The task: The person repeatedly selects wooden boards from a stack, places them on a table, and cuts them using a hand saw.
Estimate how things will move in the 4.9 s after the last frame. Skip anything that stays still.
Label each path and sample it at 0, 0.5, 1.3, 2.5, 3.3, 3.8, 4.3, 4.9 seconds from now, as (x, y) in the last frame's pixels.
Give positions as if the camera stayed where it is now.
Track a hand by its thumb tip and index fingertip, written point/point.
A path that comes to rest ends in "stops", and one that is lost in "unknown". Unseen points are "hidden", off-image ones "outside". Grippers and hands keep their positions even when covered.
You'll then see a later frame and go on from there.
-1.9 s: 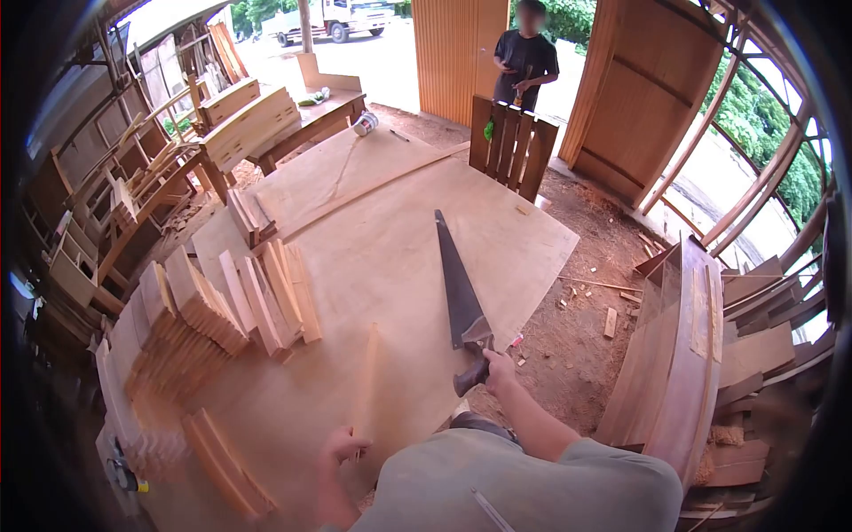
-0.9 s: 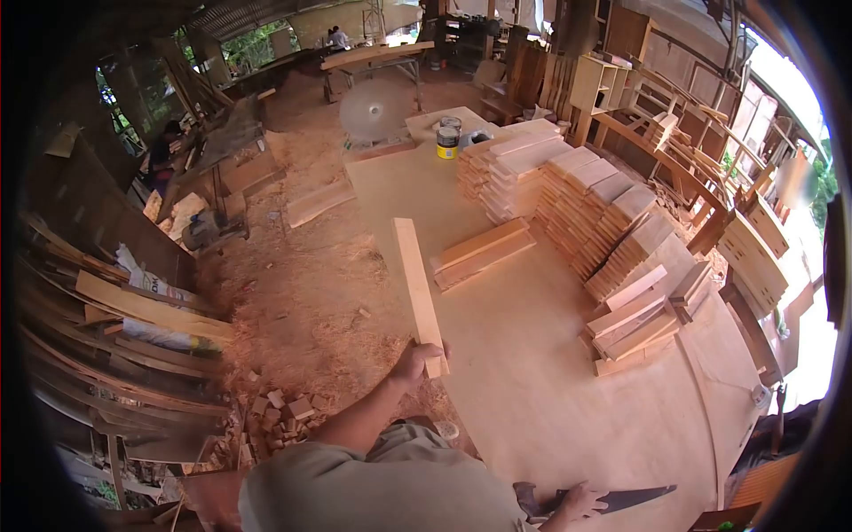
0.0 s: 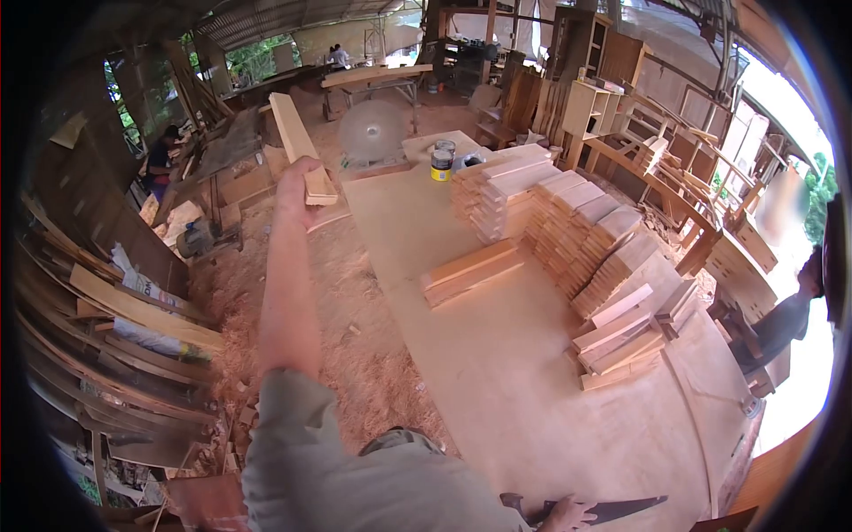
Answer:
hand saw with dark wooden handle: (596, 512) (598, 512) (582, 515) (579, 517) (564, 531) (502, 504) (479, 509) (489, 507)
pale curved wooden board: (298, 141) (294, 123) (524, 355) (526, 413) (541, 421) stops
left hand: (317, 160)/(320, 164) (303, 133)/(306, 137) (476, 403)/(477, 406) (513, 400)/(512, 390) (571, 451)/(565, 444) (575, 449)/(567, 437) (577, 457)/(569, 434) (575, 456)/(574, 434)
right hand: (574, 493)/(595, 501) (573, 493)/(593, 502) (590, 512)/(599, 512) (521, 515)/outside outside (432, 526)/outside (406, 522)/outside (423, 522)/outside

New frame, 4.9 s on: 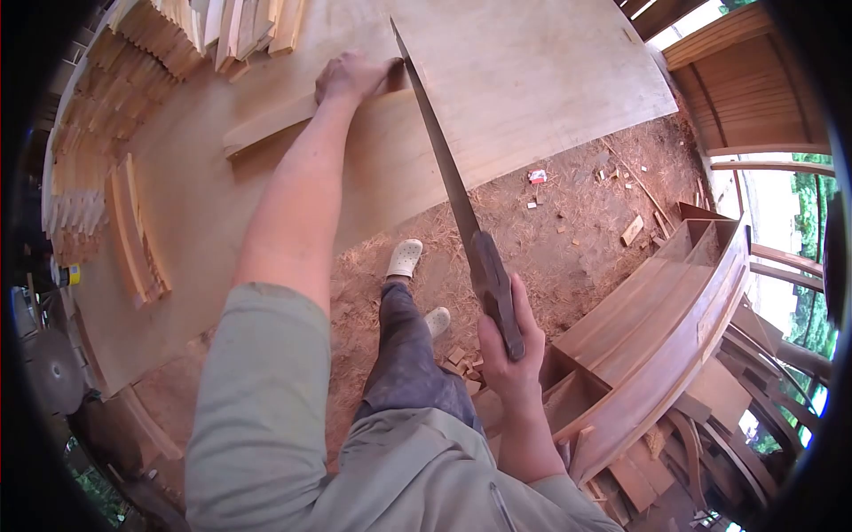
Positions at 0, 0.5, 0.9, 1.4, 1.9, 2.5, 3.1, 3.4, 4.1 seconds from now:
hand saw with dark wooden handle: (461, 206) (450, 168) (466, 214) (467, 219) (470, 239) (499, 176) (531, 201) (476, 190) (440, 187)
pale curved wooden board: (319, 106) (321, 105) (322, 106) (322, 105) (321, 105) (318, 107) (301, 105) (306, 101) (314, 106)
left hand: (398, 61)/(362, 64) (376, 60)/(362, 69) (369, 67)/(364, 73) (372, 64)/(365, 73) (370, 66)/(363, 72) (375, 88)/(347, 77) (304, 72)/(292, 91) (336, 69)/(324, 80) (392, 62)/(356, 78)
right hand: (483, 323)/(509, 276) (470, 277)/(496, 233) (488, 329)/(513, 283) (492, 336)/(517, 292) (500, 363)/(522, 322) (519, 292)/(539, 254) (530, 325)/(550, 288) (504, 315)/(521, 274) (457, 309)/(488, 263)

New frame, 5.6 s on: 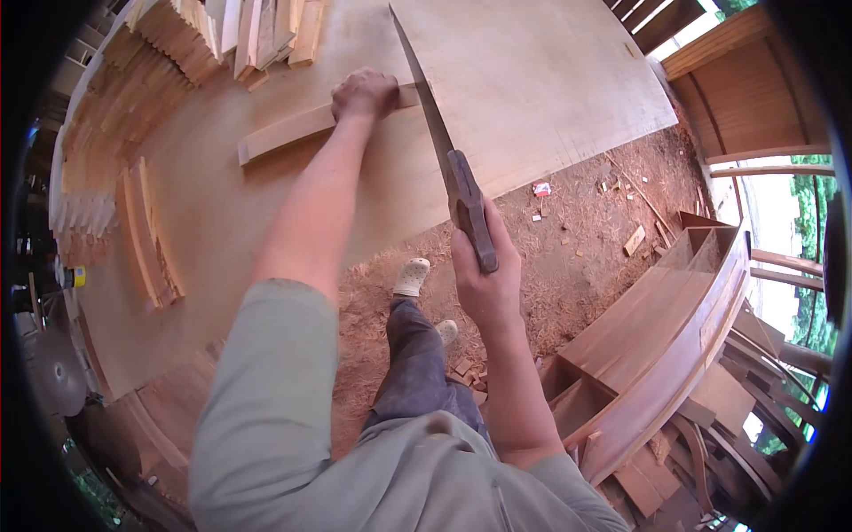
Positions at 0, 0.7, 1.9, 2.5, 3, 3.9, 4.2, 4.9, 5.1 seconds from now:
hand saw with dark wooden handle: (445, 149) (466, 211) (477, 190) (457, 167) (598, 225) (526, 115) (533, 102) (495, 57) (494, 56)
pale curved wooden board: (333, 116) (333, 116) (328, 114) (328, 117) (323, 138) (148, 228) stops
pinkish curved wooden board: (249, 33) (249, 33) (249, 33) (249, 33) (249, 33) (249, 33) (249, 33) (240, 26) (251, 85)
left hand: (383, 76)/(374, 86) (383, 76)/(376, 82) (376, 69)/(364, 81) (374, 73)/(364, 86) (356, 139)/(337, 130) (150, 216)/(137, 233) (154, 221)/(140, 236) (245, 38)/(240, 56) (259, 141)/(258, 141)
right hand: (461, 251)/(482, 210) (486, 326)/(501, 288) (501, 297)/(518, 260) (483, 259)/(496, 220) (585, 302)/(589, 284) (558, 204)/(549, 208) (566, 183)/(554, 190) (521, 115)/(500, 119) (505, 105)/(483, 112)

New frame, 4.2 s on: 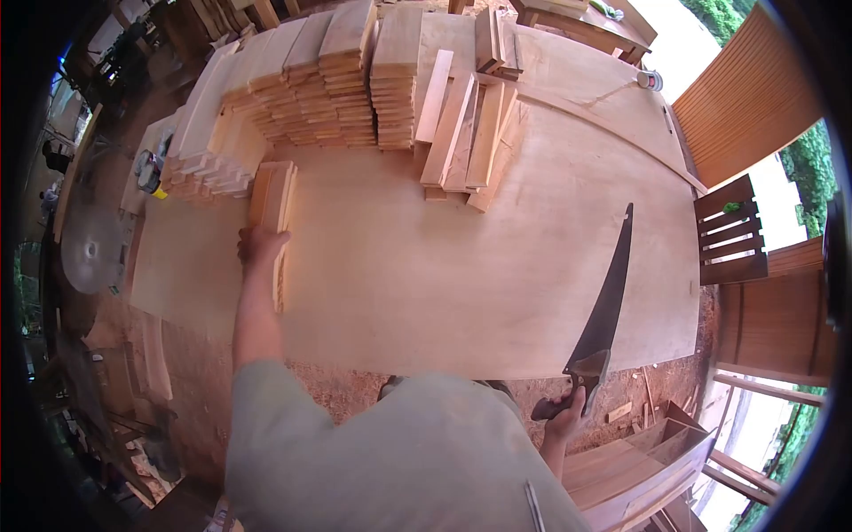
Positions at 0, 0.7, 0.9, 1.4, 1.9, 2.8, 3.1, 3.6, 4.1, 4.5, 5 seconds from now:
hand saw with dark wooden handle: (598, 330) (596, 274) (596, 275) (598, 257) (599, 259) (608, 313) (563, 365) (533, 380) (514, 413) (525, 393) (523, 398)
pinkish curved wooden board: (447, 129) (445, 135) (427, 192) (264, 275) (126, 417) (459, 300) (480, 283) (469, 275) (467, 265) stops
left hand: (288, 236)/(262, 233) (452, 168)/(434, 168) (416, 251)/(411, 244) (331, 341)/(332, 342) (178, 407)/(176, 400) (426, 317)/(409, 297) (496, 286)/(483, 268) (541, 282)/(515, 268) stops
right hand: (585, 390)/(576, 389) (587, 323)/(573, 318) (582, 313)/(566, 309) (549, 288)/(532, 284) (538, 311)/(524, 301) (588, 380)/(573, 369) (542, 439)/(559, 420) (512, 452)/(536, 435) (485, 478)/(511, 463) (500, 451)/(523, 436) (499, 451)/(524, 438)

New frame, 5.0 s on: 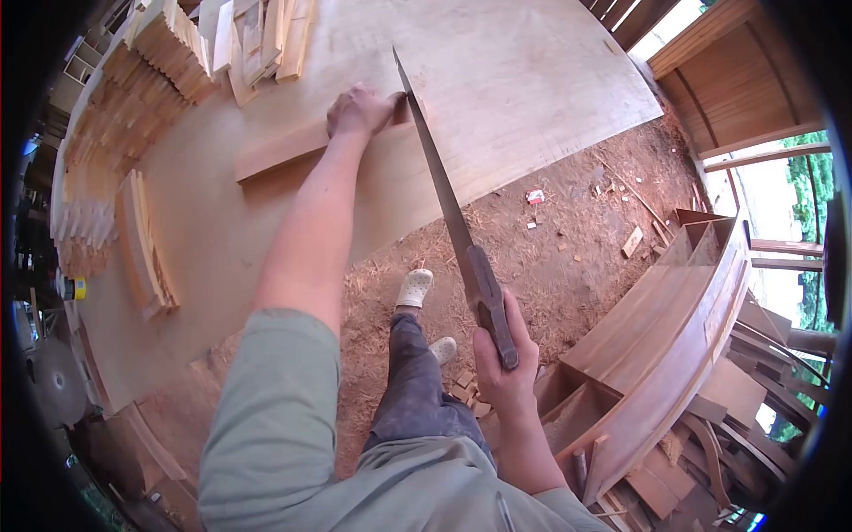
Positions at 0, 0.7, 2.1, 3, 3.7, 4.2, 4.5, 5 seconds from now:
hand saw with dark wooden handle: (457, 226) (434, 155) (452, 202) (463, 236) (454, 194) (458, 221) (449, 181) (437, 140)
left hand: (402, 92)/(367, 101) (400, 97)/(370, 100) (379, 95)/(369, 102) stops
right hand: (478, 328)/(503, 287) (456, 252)/(474, 213) (476, 311)/(498, 269) (486, 349)/(507, 306) (470, 294)/(491, 250) (481, 326)/(506, 282) (469, 280)/(491, 238) (450, 224)/(470, 188)

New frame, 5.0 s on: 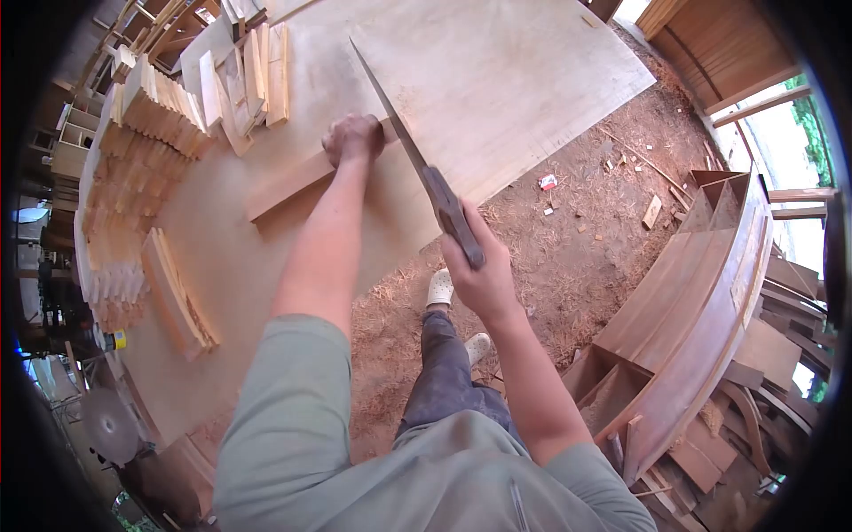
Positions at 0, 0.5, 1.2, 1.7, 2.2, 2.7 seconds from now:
hand saw with dark wooden handle: (421, 165) (410, 140) (545, 186) (503, 184) (453, 191) (462, 237)
pinkish curved wooden board: (324, 166) (324, 167) (298, 219) (315, 172) (333, 160) (329, 154)
left hand: (363, 120)/(359, 125) (367, 118)/(362, 128) (287, 182)/(273, 195) (352, 121)/(342, 137) (384, 108)/(371, 123) (390, 107)/(364, 118)
right hand: (446, 244)/(461, 205) (434, 220)/(449, 183) (537, 266)/(551, 238) (532, 301)/(540, 267) (491, 289)/(504, 250) (494, 345)/(512, 304)

